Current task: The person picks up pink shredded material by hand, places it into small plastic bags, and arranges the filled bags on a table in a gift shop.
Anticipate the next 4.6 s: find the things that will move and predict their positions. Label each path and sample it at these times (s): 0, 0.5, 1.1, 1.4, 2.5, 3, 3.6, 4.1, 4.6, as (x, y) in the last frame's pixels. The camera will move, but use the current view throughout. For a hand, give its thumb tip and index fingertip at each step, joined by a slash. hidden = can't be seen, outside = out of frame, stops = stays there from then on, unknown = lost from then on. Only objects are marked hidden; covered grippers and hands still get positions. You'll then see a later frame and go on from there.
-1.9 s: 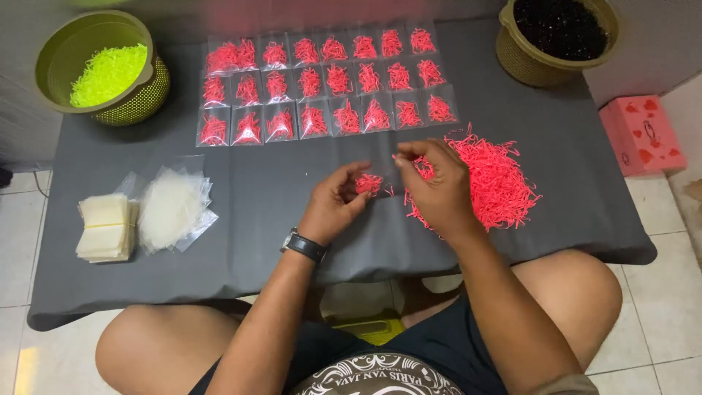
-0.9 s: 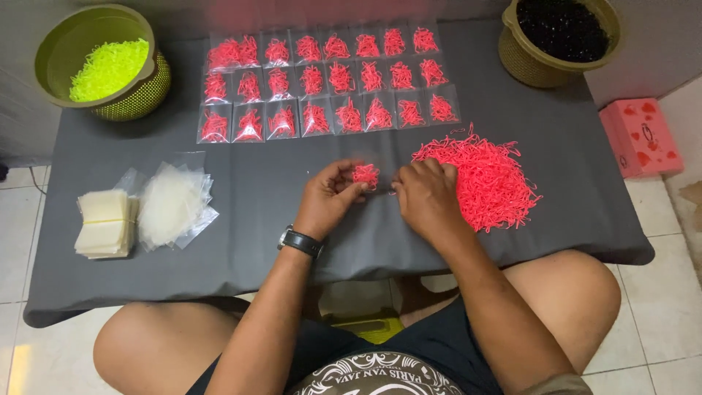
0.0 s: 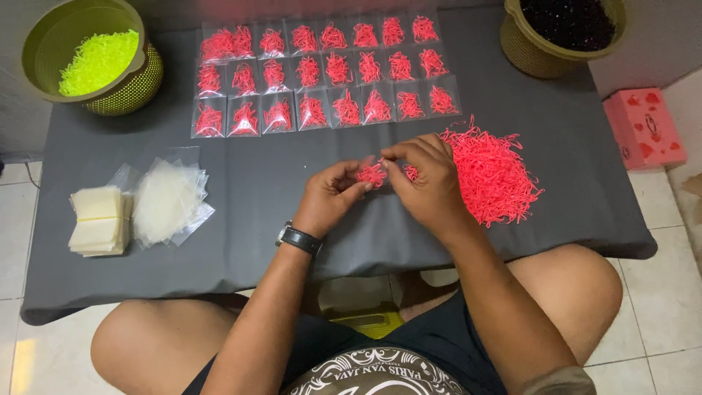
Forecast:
small clear plastic bag of pink shreds: (371, 173) (367, 170) (352, 159) (355, 159) (371, 175) (356, 157) (315, 125) (243, 53) (257, 45)
left hand: (374, 185)/(369, 163) (368, 179)/(361, 157) (349, 170)/(343, 152) (351, 171)/(344, 153) (372, 189)/(369, 161) (350, 169)/(341, 147) (304, 136)/(302, 132) (238, 68)/(236, 53) (245, 56)/(229, 27)
right hand: (385, 163)/(383, 156) (405, 159)/(398, 148) (422, 176)/(420, 175) (443, 181)/(444, 173) (394, 154)/(386, 151) (362, 202)/(363, 175) (353, 210)/(360, 186) stops

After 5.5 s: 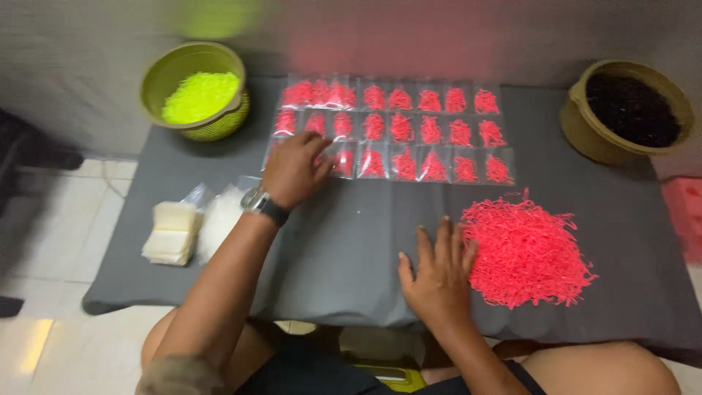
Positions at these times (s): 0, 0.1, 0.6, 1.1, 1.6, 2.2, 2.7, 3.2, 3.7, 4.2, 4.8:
small clear plastic bag: hidden hidden (230, 226) (220, 233) (200, 213) (370, 230) (426, 228) (421, 237) (426, 241) (432, 245) (428, 231)
left hand: (334, 159)/(331, 142) (294, 184)/(292, 168) (236, 236)/(235, 218) (217, 246)/(218, 219) (200, 224)/(203, 218) (360, 226)/(360, 215) (415, 213)/(416, 211) (416, 223)/(416, 223) (421, 227)/(421, 227) (428, 231)/(431, 235) (416, 226)/(410, 193)
right hand: (405, 257)/(422, 229) (403, 260)/(422, 230) (404, 259)/(414, 235) (404, 258)/(416, 233) (406, 251)/(442, 226) (489, 216)/(501, 203) (505, 213)/(509, 200) (424, 228)/(423, 230) (431, 221)/(427, 233) (442, 233)/(449, 228) (448, 236)/(449, 227)

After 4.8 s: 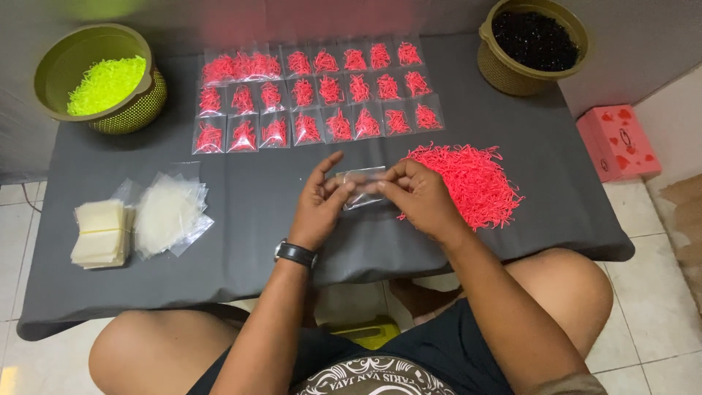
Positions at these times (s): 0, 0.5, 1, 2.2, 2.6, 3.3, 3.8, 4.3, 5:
small clear plastic bag: (363, 187) (365, 180) (371, 162) (351, 172) stops
left hand: (351, 184)/(342, 154) (345, 162)/(366, 155) (372, 180)/(356, 126) (355, 186)/(339, 155) (357, 191)/(342, 158) (354, 190)/(342, 152) (354, 186)/(339, 152) (354, 188)/(339, 153) (357, 193)/(344, 155)
right hand: (381, 187)/(381, 179) (367, 178)/(353, 169) (383, 163)/(365, 148) (430, 185)/(431, 181) (367, 163)/(363, 157) (357, 165)/(351, 164) (402, 174)/(402, 165) (420, 186)/(418, 181) (358, 162)/(353, 161)

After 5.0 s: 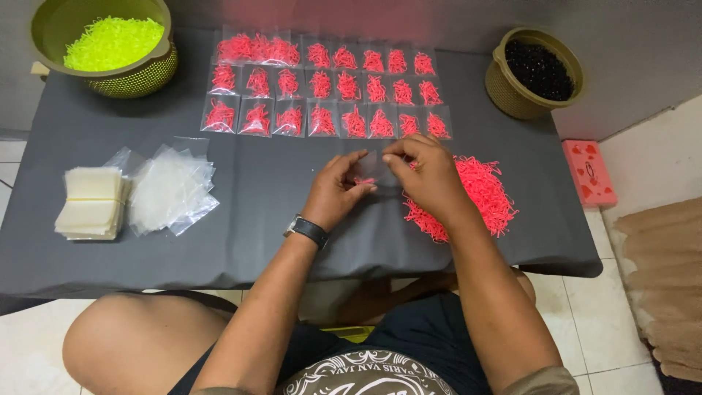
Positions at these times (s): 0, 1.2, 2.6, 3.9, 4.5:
right hand: (387, 158)/(382, 156) (386, 162)/(383, 159) (380, 162)/(373, 148) (384, 161)/(378, 156) (402, 162)/(397, 154)

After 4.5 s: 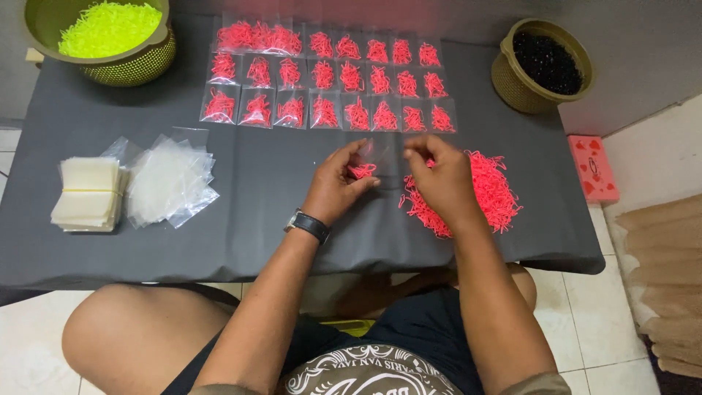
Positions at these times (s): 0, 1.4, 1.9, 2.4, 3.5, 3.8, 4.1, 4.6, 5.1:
right hand: (408, 155)/(403, 147) (460, 188)/(457, 179) (433, 173)/(435, 165) (395, 163)/(392, 160) (450, 184)/(448, 179) (419, 158)/(418, 152) (391, 158)/(389, 150) (397, 155)/(390, 150) (396, 159)/(382, 153)

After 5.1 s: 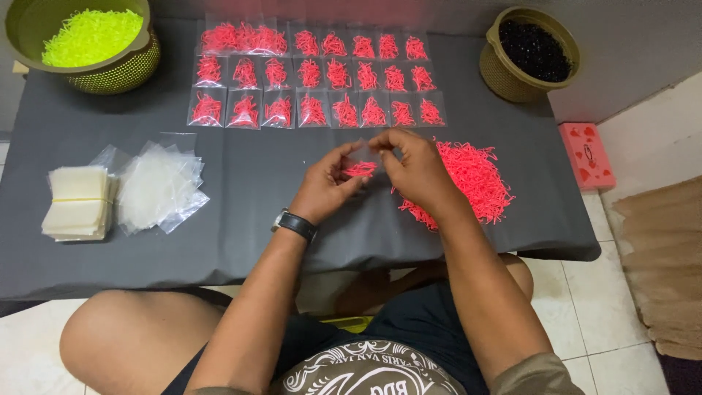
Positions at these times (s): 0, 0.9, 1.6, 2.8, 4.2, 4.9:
left hand: (366, 180)/(359, 141) (364, 184)/(368, 159) (360, 186)/(367, 158) (371, 188)/(368, 176) (366, 190)/(367, 166) (369, 185)/(368, 169)
right hand: (382, 154)/(368, 149) (422, 180)/(418, 171) (386, 153)/(376, 146) (382, 162)/(381, 160) (394, 156)/(395, 148) (383, 158)/(366, 135)

